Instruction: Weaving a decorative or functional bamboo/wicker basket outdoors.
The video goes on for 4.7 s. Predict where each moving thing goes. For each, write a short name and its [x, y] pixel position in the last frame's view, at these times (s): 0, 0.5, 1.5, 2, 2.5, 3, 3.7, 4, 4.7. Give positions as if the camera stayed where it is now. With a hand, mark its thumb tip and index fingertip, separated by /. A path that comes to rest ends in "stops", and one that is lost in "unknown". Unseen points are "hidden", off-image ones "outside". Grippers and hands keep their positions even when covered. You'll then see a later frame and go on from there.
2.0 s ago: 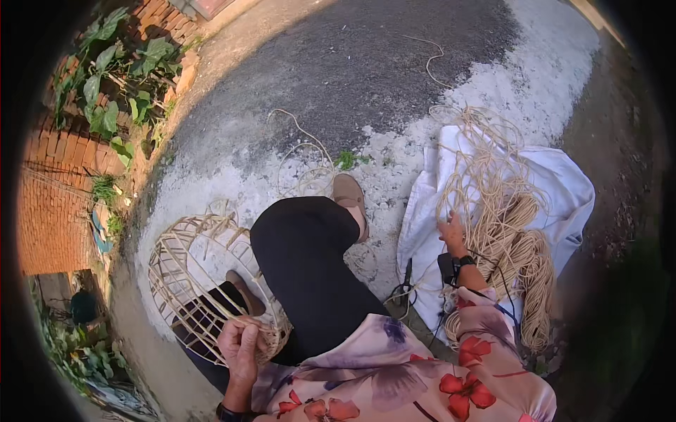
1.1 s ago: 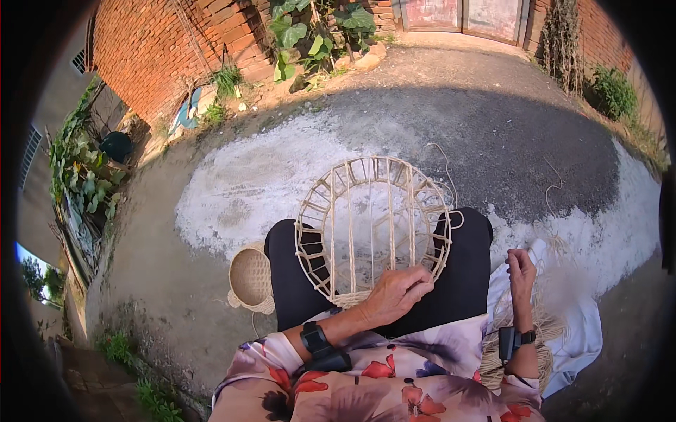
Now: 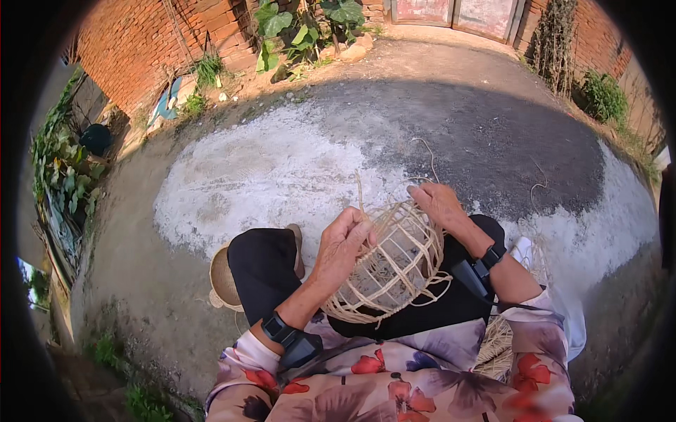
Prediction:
round open wicker basket frame: [384, 262] [350, 197] [364, 188] [361, 194] [373, 222] [375, 266] [372, 232] [361, 247] [362, 251]
long beige weaving strand: [433, 167] [433, 167] [433, 167] [428, 169] [425, 139] [416, 174] [448, 167] [421, 188] [538, 177]
left hand: [371, 224]/[370, 235] [306, 163]/[311, 173] [314, 179]/[316, 185] [315, 181]/[316, 188] [392, 230]/[390, 237] [447, 305]/[442, 301] [468, 298]/[458, 295] [446, 297]/[440, 295] [427, 290]/[426, 287]
right hand: [411, 190]/[420, 195] [432, 194]/[433, 201] [425, 240]/[426, 246] [416, 238]/[414, 242] [435, 147]/[438, 156] [429, 181]/[433, 172] [453, 180]/[458, 170] [428, 197]/[431, 186] [519, 227]/[513, 229]

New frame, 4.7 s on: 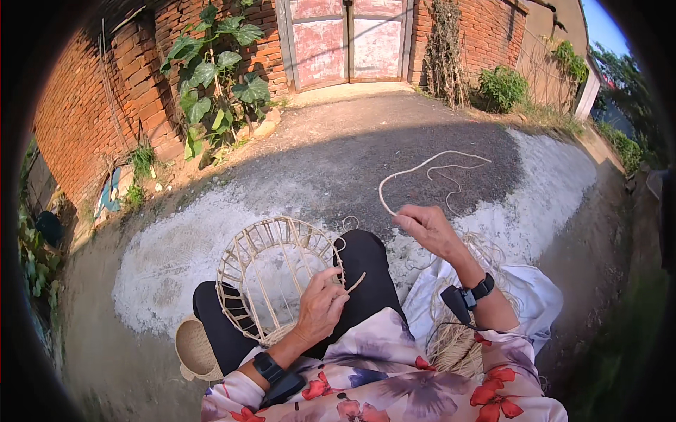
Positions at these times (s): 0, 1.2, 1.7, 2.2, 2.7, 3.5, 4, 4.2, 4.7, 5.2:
long beige weaving strand: [399, 175] [432, 270] [344, 289] [396, 286] [355, 289] [358, 292] [357, 291] [356, 287] [354, 292] [350, 279]
left hand: [344, 298]/[342, 295] [345, 305]/[344, 302] [347, 302]/[346, 299] [348, 303]/[347, 300] [350, 304]/[351, 299] [351, 298]/[346, 297] [346, 299]/[344, 300] [341, 292]/[342, 296] [338, 297]/[339, 300] [333, 288]/[337, 290]
right hand: [399, 219]/[399, 224] [538, 222]/[534, 221] [351, 293]/[350, 291] [430, 279]/[430, 278] [326, 256]/[320, 269] [357, 283]/[367, 297] [348, 293]/[353, 297] [352, 293]/[355, 290] [355, 277]/[357, 272] [347, 289]/[343, 286]

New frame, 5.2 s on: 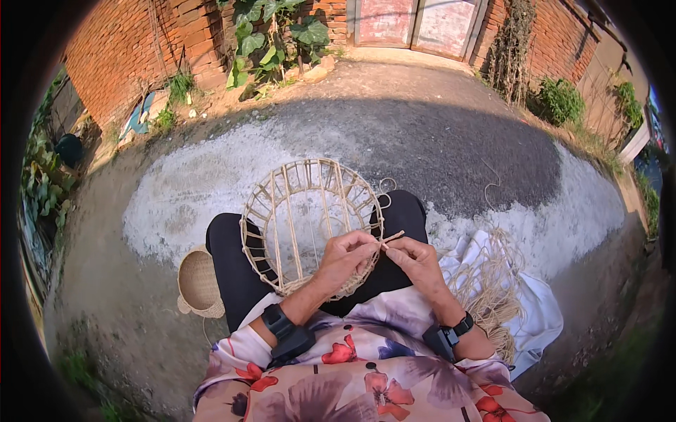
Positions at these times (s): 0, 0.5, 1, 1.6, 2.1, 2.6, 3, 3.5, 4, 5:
long beige weaving strand: [387, 242] [385, 244] [385, 246] [386, 253] [389, 258] [393, 253] [393, 257] [393, 260] [390, 252] [395, 253]
left hand: [373, 247]/[376, 251] [374, 246]/[376, 245] [374, 250]/[377, 247] [376, 248]/[380, 251] [380, 257]/[381, 257] [389, 255]/[385, 251] [393, 262]/[389, 262] [388, 266]/[386, 267] [387, 254]/[386, 254] [393, 263]/[388, 259]
right hand: [388, 251]/[384, 247] [388, 254]/[385, 247] [385, 256]/[386, 251] [386, 242]/[388, 250] [390, 243]/[392, 251] [393, 231]/[403, 248] [394, 251]/[414, 250] [398, 254]/[397, 261] [392, 249]/[400, 252] [400, 240]/[407, 249]

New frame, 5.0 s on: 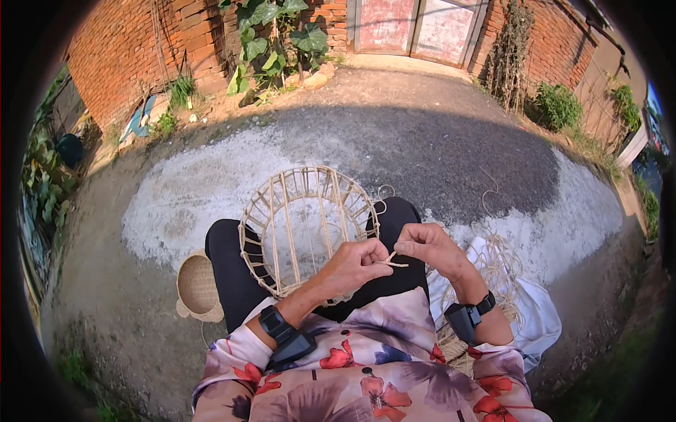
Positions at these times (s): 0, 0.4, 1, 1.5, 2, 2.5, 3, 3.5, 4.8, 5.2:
long beige weaving strand: [391, 260] [391, 254] [391, 255] [393, 250] [393, 258] [392, 251] [393, 250] [386, 235] [403, 200] [414, 209]
left hand: [389, 269]/[384, 265] [384, 257]/[383, 257] [388, 259]/[386, 258] [386, 256]/[384, 249] [389, 266]/[384, 263] [388, 255]/[386, 252] [386, 255]/[384, 255] [381, 239]/[383, 239] [384, 231]/[381, 237] [388, 241]/[385, 250]
right hand: [396, 247]/[402, 255] [396, 255]/[393, 264] [395, 248]/[401, 254] [401, 252]/[409, 259] [398, 248]/[398, 256] [396, 252]/[402, 252] [403, 251]/[405, 255] [393, 237]/[400, 236] [402, 197]/[391, 203] [409, 205]/[397, 206]

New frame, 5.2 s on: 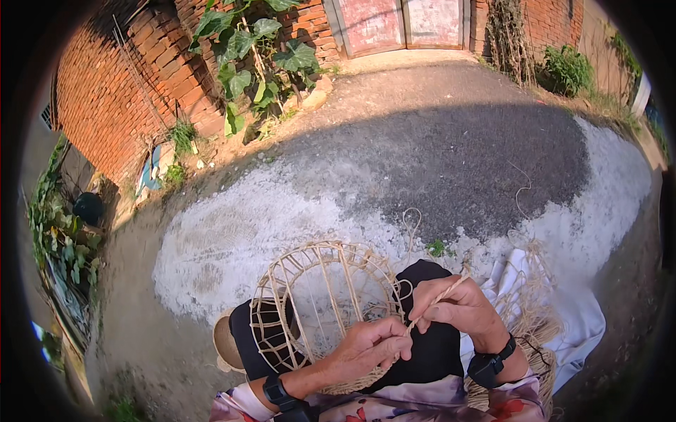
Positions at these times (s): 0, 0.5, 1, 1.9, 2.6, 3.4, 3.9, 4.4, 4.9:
long beige weaving strand: [435, 301] [410, 224] [399, 220] [399, 223] [395, 204] [388, 212] [384, 217] [379, 250] [369, 248]
left hand: [405, 339]/[404, 344] [367, 277]/[369, 274] [371, 261]/[374, 257] [386, 262]/[377, 260] [319, 208]/[323, 206] [358, 252]/[360, 250] [364, 254]/[364, 251] [362, 253]/[369, 252] [353, 252]/[365, 247]
right hand: [426, 309]/[412, 309] [379, 252]/[388, 256] [372, 242]/[380, 250] [386, 236]/[393, 243] [364, 225]/[371, 232] [362, 237]/[368, 243] [364, 241]/[372, 247] [381, 235]/[388, 243] [371, 254]/[378, 252]

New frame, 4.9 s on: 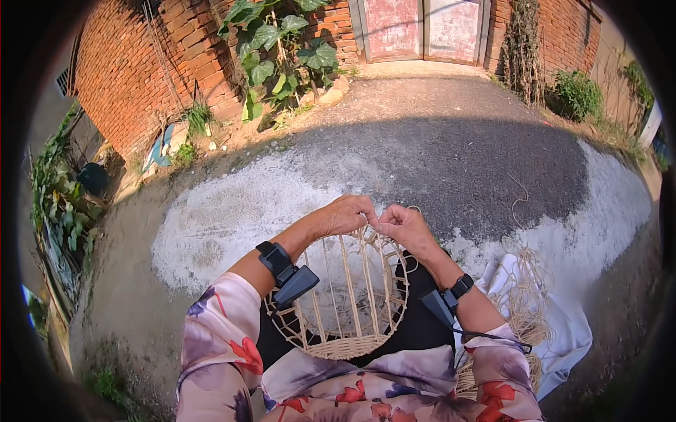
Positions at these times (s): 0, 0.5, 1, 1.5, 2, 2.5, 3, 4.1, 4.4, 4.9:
long beige weaving strand: [375, 223] [372, 226] [372, 225] [373, 231] [306, 216] [166, 310] [361, 205] [364, 215] [349, 193] [346, 201]
left hand: [360, 225]/[372, 222] [359, 222]/[369, 218] [370, 237]/[367, 234] [370, 235]/[361, 241] [253, 209]/[253, 203] [96, 336]/[93, 334] [319, 275]/[312, 256] [356, 228]/[356, 224] stops
right hand: [377, 228]/[383, 228] [377, 228]/[378, 231] [376, 225]/[375, 234] [376, 234]/[372, 227] [375, 226]/[380, 225] [367, 217]/[372, 221] [370, 217]/[375, 222] [369, 217]/[374, 223] [360, 204]/[365, 209] [354, 218]/[353, 218]

